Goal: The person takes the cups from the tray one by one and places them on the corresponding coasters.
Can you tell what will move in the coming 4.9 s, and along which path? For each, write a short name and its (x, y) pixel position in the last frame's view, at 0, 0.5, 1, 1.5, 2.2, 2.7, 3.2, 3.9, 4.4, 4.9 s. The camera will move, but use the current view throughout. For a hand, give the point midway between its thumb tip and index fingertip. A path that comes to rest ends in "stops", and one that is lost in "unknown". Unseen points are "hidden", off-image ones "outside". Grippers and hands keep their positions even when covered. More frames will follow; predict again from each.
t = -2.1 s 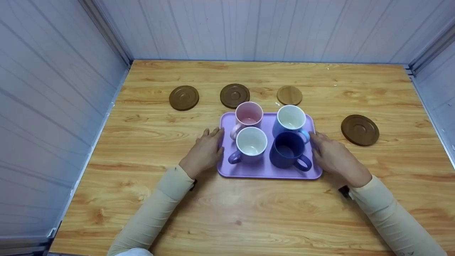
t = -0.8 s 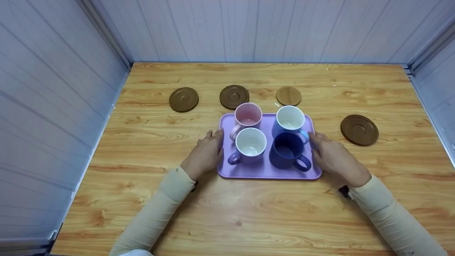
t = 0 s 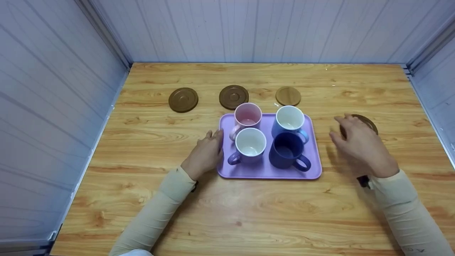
dark brown round coaster: (360, 128) (358, 129) (357, 128) (357, 129) (356, 126) (351, 114) (345, 104) (340, 97) stops
right hand: (331, 124) (346, 120) (342, 123) (342, 122) (341, 120) (336, 108) (330, 100) (327, 91) stops

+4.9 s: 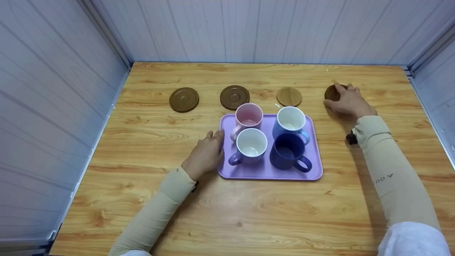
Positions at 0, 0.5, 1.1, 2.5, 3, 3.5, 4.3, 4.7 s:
left hand: (221, 136) (221, 136) (220, 136) (221, 136) (221, 136) (223, 130) (235, 133) (235, 135)
right hand: (327, 89) (338, 81) unknown

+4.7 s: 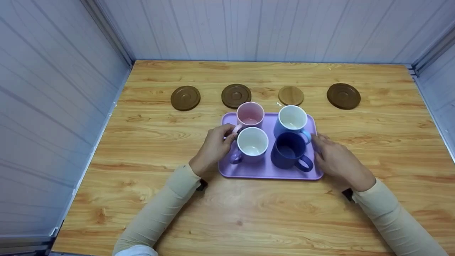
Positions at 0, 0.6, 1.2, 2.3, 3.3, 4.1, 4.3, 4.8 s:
pink mug: (250, 117) (246, 115) (222, 97) (180, 77) (180, 87) stops
left hand: (236, 133) (231, 129) (205, 109) (171, 91) (175, 98) (175, 100) (175, 100) (157, 82)

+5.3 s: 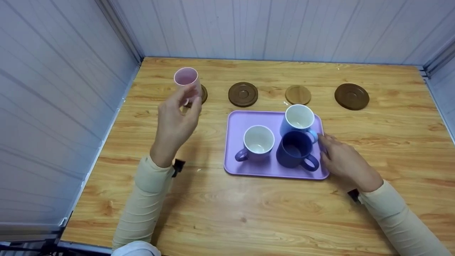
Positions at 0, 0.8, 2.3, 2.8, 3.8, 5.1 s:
purple mug with white inside: (258, 143) (258, 143) (258, 143) (259, 141) (257, 98) (247, 69)
left hand: (197, 92) (240, 142) (242, 159) (243, 152) (237, 102) (240, 77)

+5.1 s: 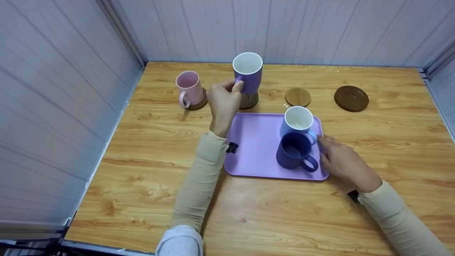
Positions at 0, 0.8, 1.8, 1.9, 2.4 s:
purple mug with white inside: (247, 73) (245, 80) (246, 84) stops
left hand: (240, 79) (243, 86) (247, 92) stops

